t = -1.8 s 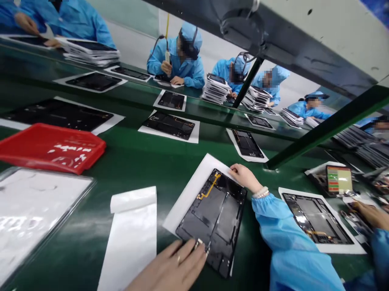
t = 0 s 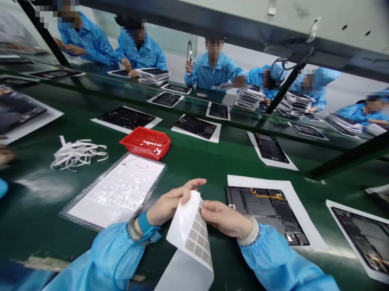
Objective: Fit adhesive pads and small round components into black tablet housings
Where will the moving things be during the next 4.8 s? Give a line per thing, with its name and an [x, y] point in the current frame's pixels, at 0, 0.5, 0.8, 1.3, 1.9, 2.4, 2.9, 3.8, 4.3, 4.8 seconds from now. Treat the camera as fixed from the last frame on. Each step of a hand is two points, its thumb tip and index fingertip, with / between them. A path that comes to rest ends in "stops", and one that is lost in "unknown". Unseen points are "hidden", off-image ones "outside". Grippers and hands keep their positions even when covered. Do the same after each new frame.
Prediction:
sheet of grey adhesive pads: [190, 242] [188, 187] [188, 191] [192, 195] [194, 197] [205, 246] [206, 256] stops
small grey adhesive pad: hidden hidden hidden hidden [209, 209] [250, 198] [235, 210] [231, 216] stops
left hand: [194, 196]/[183, 205] [202, 196]/[204, 188] [205, 200]/[202, 203] [211, 207]/[202, 211] [211, 209]/[202, 214] [213, 203]/[216, 211] [225, 220]/[230, 223] [223, 224]/[230, 224] stops
right hand: [202, 208]/[193, 211] [202, 199]/[201, 208] [216, 201]/[213, 199] [212, 205]/[210, 206] [212, 208]/[210, 210] [250, 199]/[250, 203] [239, 206]/[240, 213] [235, 212]/[235, 219] stops

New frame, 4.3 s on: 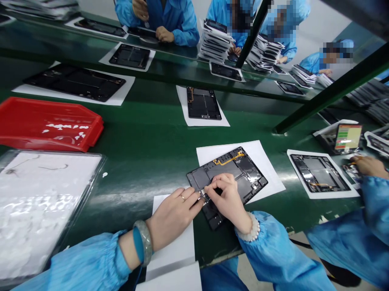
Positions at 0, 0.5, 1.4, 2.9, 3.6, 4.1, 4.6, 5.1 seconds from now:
black tablet housing on white paper: [203, 103] [203, 103] [203, 103] [203, 103] [162, 97] [158, 96] [243, 176] [236, 185]
sheet of grey adhesive pads: [173, 255] [173, 255] [173, 255] [173, 255] [173, 255] [173, 255] [173, 255] [162, 255]
left hand: [194, 205]/[202, 201] [195, 204]/[202, 201] [197, 205]/[204, 202] [201, 206]/[201, 197] [178, 124]/[177, 117] [174, 115]/[174, 111] [224, 219]/[226, 209] unknown
right hand: [207, 187]/[207, 194] [207, 187]/[207, 194] [207, 187]/[208, 194] [222, 175]/[220, 179] [222, 176]/[221, 182] [223, 173]/[221, 179] [272, 175]/[257, 177] [270, 204]/[266, 206]

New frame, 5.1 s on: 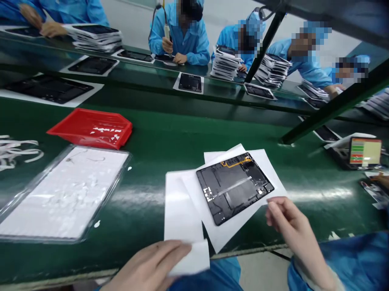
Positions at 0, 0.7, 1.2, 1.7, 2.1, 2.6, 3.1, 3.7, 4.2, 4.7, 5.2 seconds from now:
sheet of grey adhesive pads: [171, 233] [158, 229] [169, 236] [169, 229] [172, 229] [172, 231] [172, 229] stops
small grey adhesive pad: hidden hidden hidden hidden hidden [176, 174] [196, 173] [213, 186] stops
right hand: [268, 205]/[266, 208] [165, 248]/[164, 237] [182, 212]/[188, 215] [185, 179]/[183, 181] [178, 177]/[178, 178] [177, 177]/[179, 178] [197, 174]/[198, 178] [216, 182]/[217, 188] [216, 182]/[216, 188] [216, 182]/[216, 188] [229, 174]/[226, 177]

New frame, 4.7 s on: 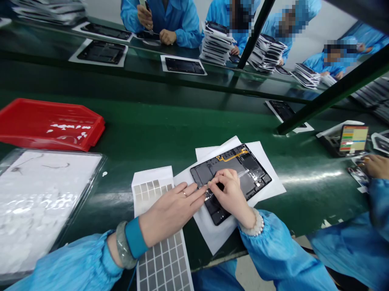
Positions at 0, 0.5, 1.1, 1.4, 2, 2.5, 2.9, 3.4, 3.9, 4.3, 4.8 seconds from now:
small round component: hidden hidden hidden hidden hidden hidden hidden hidden [47, 157] outside [47, 224]
left hand: [195, 204]/[204, 198] [205, 193]/[204, 198] [207, 199]/[206, 196] [204, 196]/[201, 185] [199, 196]/[201, 191] [202, 195]/[206, 192] [129, 197]/[138, 187] [54, 164]/[48, 159] [60, 165]/[65, 168] outside [9, 257]/[37, 232]
right hand: [210, 182]/[210, 189] [224, 172]/[221, 175] [223, 173]/[220, 177] [222, 173]/[220, 177] [222, 173]/[222, 177] [221, 173]/[222, 177] [221, 175]/[222, 176] [220, 175]/[222, 175] [179, 189]/[184, 181] outside [65, 227]/[66, 233]

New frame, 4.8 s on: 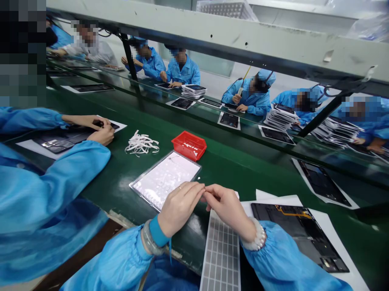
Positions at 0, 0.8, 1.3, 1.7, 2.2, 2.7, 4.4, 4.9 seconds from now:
black tablet housing on white paper: [298, 234] [298, 234] [298, 234] [298, 234] [298, 234] [291, 236] [218, 136] [218, 136]
black tablet housing on white paper: [322, 181] [322, 181] [322, 181] [322, 181] [322, 181] [322, 181] [277, 163] [275, 162]
small round component: [205, 188] [241, 211] [293, 251] [323, 261] [320, 259] hidden hidden hidden
left hand: [200, 193]/[206, 189] [239, 214]/[237, 219] [281, 257]/[278, 249] [267, 266]/[271, 253] [262, 259]/[268, 253] [247, 242]/[267, 255] [266, 243]/[263, 239] [250, 225]/[259, 225]
right hand: [205, 194]/[202, 198] [240, 214]/[240, 220] [300, 251]/[298, 259] [327, 259]/[327, 266] [322, 259]/[329, 261] [332, 242]/[335, 252] [296, 171]/[299, 171] [289, 162]/[292, 161]

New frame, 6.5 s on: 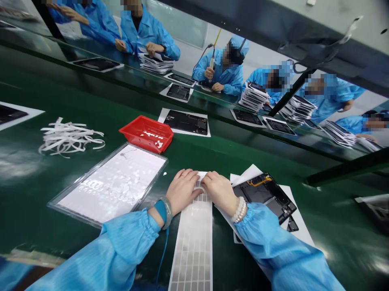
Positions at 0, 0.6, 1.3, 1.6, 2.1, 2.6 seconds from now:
sheet of grey adhesive pads: [194, 234] [194, 238] [197, 232] [198, 224] stops
small grey adhesive pad: hidden [202, 181] [244, 190] [244, 207] stops
left hand: [201, 189]/[201, 179] [202, 182]/[197, 185] [211, 191]/[211, 183] [232, 217]/[242, 213] [232, 218]/[241, 212] [236, 217]/[241, 213]
right hand: [204, 184]/[204, 185] [206, 184]/[204, 183] [243, 190]/[244, 196] [246, 204]/[246, 209] stops

